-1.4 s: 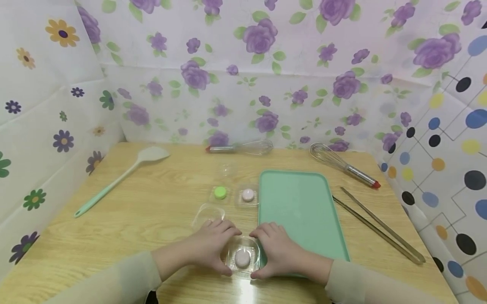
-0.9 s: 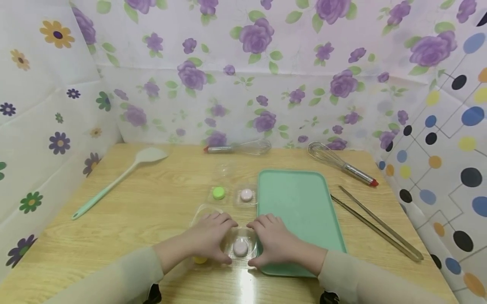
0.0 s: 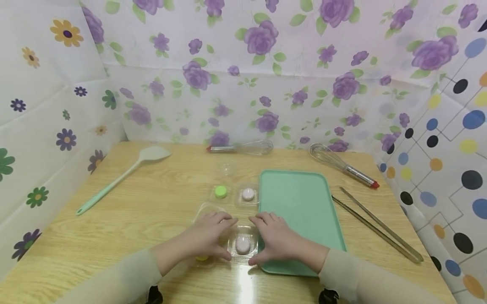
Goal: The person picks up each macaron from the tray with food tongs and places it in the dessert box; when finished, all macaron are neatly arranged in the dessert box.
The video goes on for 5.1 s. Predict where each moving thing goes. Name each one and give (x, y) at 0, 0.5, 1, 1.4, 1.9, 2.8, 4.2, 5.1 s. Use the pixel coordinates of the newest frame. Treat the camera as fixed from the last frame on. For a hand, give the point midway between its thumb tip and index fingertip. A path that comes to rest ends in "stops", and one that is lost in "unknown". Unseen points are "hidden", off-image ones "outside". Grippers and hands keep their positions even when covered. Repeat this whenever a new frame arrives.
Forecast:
clear plastic box lid: (208, 214) (208, 214) (209, 217) (211, 216) (209, 208) (207, 207) (206, 226) (200, 249)
left hand: (232, 235) (201, 207) (197, 211) (200, 211) (200, 204) (202, 203) (199, 224) (193, 248)
right hand: (246, 236) (224, 215) (216, 214) (216, 212) (214, 207) (214, 197) (210, 224) (204, 249)

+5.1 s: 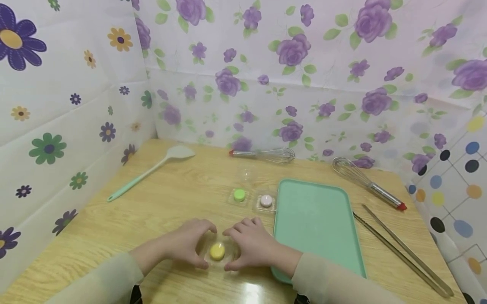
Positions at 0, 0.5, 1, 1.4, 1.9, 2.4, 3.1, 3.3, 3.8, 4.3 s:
left hand: (211, 246) (213, 239) (212, 239) (213, 239) (214, 229) (225, 188) (235, 172) (237, 172) (237, 167) (237, 171)
right hand: (222, 247) (223, 242) (223, 242) (225, 242) (233, 218) (249, 185) (254, 171) stops

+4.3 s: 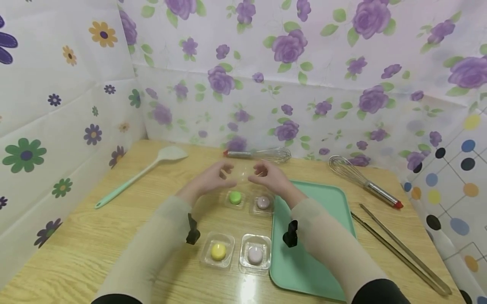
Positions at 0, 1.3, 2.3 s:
clear plastic box lid: (242, 172) (239, 181) (237, 191)
left hand: (232, 173) (235, 174) (230, 188)
right hand: (248, 172) (245, 174) (237, 191)

